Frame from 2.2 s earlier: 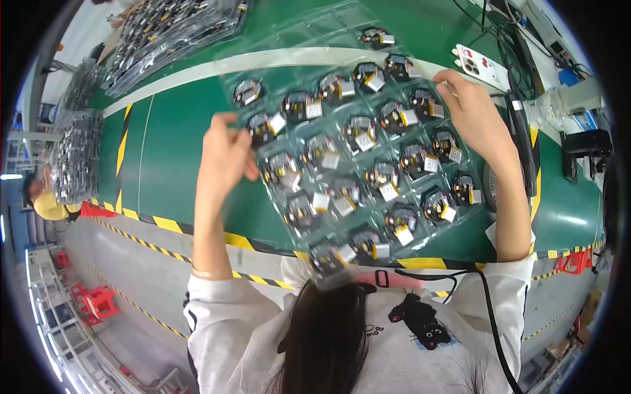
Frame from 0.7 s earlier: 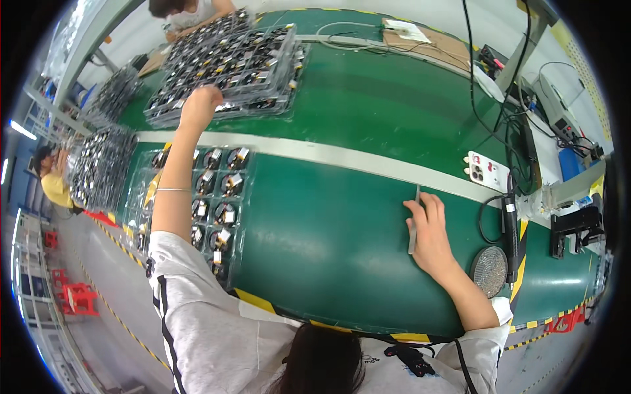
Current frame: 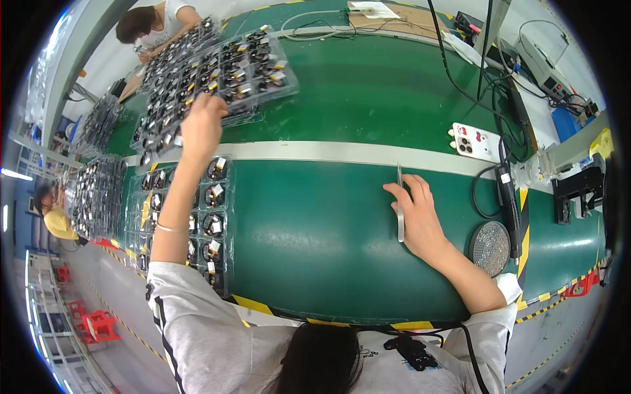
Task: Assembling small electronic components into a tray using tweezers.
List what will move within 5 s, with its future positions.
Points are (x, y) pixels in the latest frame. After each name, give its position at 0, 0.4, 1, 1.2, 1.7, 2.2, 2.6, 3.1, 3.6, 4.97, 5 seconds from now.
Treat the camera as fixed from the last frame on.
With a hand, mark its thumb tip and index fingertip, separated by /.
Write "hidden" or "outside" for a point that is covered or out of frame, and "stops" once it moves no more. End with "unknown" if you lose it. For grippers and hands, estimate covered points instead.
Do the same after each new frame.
clear plastic tray of round black modules: (205, 87) (270, 154) (339, 220) (345, 230) (342, 236) (355, 261) (357, 266) (348, 258) stops
metal tweezers: (400, 204) (426, 205) (448, 190) (450, 189) (451, 191) (435, 198) (447, 186) (418, 161) (417, 172) (415, 165) (416, 165)
left hand: (221, 110)/(221, 109) (339, 207)/(340, 205) (437, 255)/(442, 234) (452, 270)/(452, 246) (364, 245)/(345, 219) (306, 319)/(287, 294) (357, 187)/(354, 177) (380, 174)/(383, 165) (373, 158)/(375, 149) (383, 170)/(389, 165) (383, 170)/(388, 165)
right hand: (396, 206)/(390, 186) (414, 203)/(414, 185) (443, 181)/(447, 166) (444, 181)/(447, 165) (443, 186)/(448, 168) (426, 193)/(429, 178) (430, 189)/(429, 186) (404, 160)/(400, 152) (402, 166)/(401, 158) (405, 167)/(408, 168) (405, 168)/(408, 169)

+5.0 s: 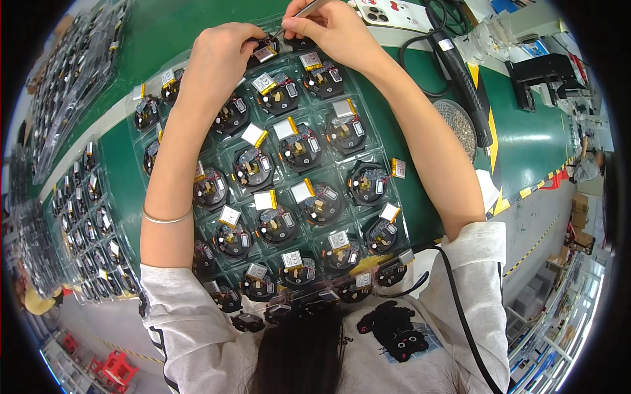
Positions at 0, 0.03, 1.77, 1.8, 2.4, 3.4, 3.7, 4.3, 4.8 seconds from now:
metal tweezers: (304, 12) (304, 12) (211, 19) (218, 16) (257, 14) (229, 28) (222, 33) (229, 33) (231, 30)
left hand: (254, 41)/(261, 31) (254, 41)/(261, 31) (181, 67)/(175, 60) (186, 69)/(177, 62) (188, 56)/(190, 48) (191, 69)/(198, 53) (195, 69)/(196, 59) stops
right hand: (287, 21)/(292, 21) (287, 21)/(292, 22) (197, 30)/(206, 30) (199, 26)/(206, 27) (216, 14)/(208, 15) outside/(209, 15) (213, 29)/(221, 31) (212, 41)/(224, 43) (216, 40)/(226, 44)

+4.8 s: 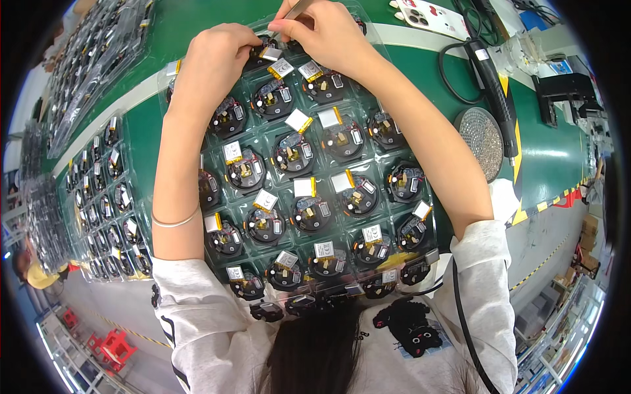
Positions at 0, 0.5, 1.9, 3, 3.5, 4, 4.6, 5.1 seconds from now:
metal tweezers: (294, 13) (293, 12) (231, 28) (237, 28) (233, 32) (231, 36) (219, 55) (191, 63)
left hand: (246, 48)/(253, 38) (238, 51)/(252, 44) (206, 68)/(204, 59) (204, 66)/(208, 57) (204, 66)/(206, 54) (199, 75)/(206, 65) (191, 78)/(202, 67) (147, 90)/(148, 75)
right hand: (278, 20)/(287, 25) (274, 18)/(284, 19) (215, 41)/(225, 43) (218, 41)/(230, 43) (218, 39)/(230, 43) (215, 45)/(228, 45) (214, 45)/(227, 46) outside/(184, 11)

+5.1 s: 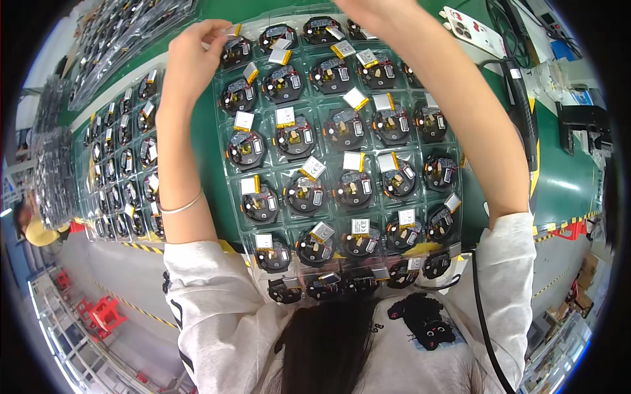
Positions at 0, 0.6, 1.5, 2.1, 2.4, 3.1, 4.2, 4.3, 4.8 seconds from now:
metal tweezers: (281, 18) (247, 20) (253, 21) (254, 24) (254, 24) (260, 20) (257, 22) (256, 23) (246, 38)
left hand: (223, 34)/(226, 22) (228, 31)/(221, 21) (225, 41)/(225, 37) (233, 40)/(234, 32) (202, 35)/(201, 27) (228, 47)/(234, 35) (222, 53)/(231, 41) stops
right hand: outside (241, 25)/(252, 29) stops

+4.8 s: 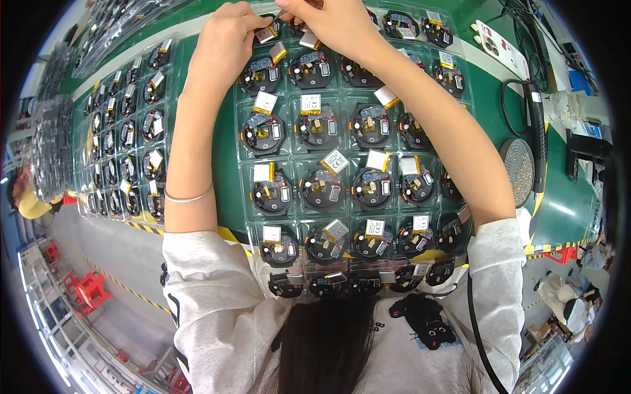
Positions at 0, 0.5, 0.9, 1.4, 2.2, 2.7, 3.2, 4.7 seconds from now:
metal tweezers: (283, 12) (290, 32) (297, 51) (306, 78) (291, 47) (304, 41) (300, 43) (396, 36)
left hand: (247, 27)/(265, 17) (243, 30)/(264, 18) (251, 70)/(255, 59) (237, 57)/(235, 46) (249, 74)/(253, 63) (246, 74)/(252, 63) (246, 77)/(251, 66) (322, 42)/(313, 30)
right hand: outside/(290, 4) outside outside (272, 75)/(256, 62) (277, 48)/(262, 45) (278, 54)/(282, 58) (279, 60)/(280, 56) (365, 40)/(360, 47)

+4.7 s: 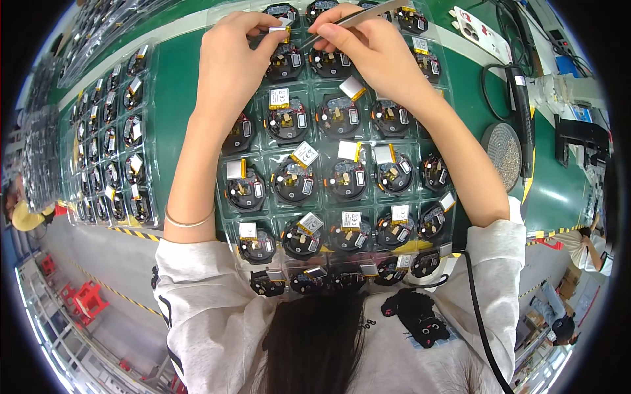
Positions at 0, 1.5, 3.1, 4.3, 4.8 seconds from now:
metal tweezers: (355, 19) (342, 26) (344, 27) hidden (440, 44)
left hand: (281, 33)/(273, 23) (273, 52)/(281, 42) (272, 55)/(278, 47) (287, 46)/(301, 41) (358, 44)/(363, 25)
right hand: (321, 26)/(319, 34) (319, 32)/(316, 39) (320, 37)/(318, 39) outside (410, 44)/(401, 40)

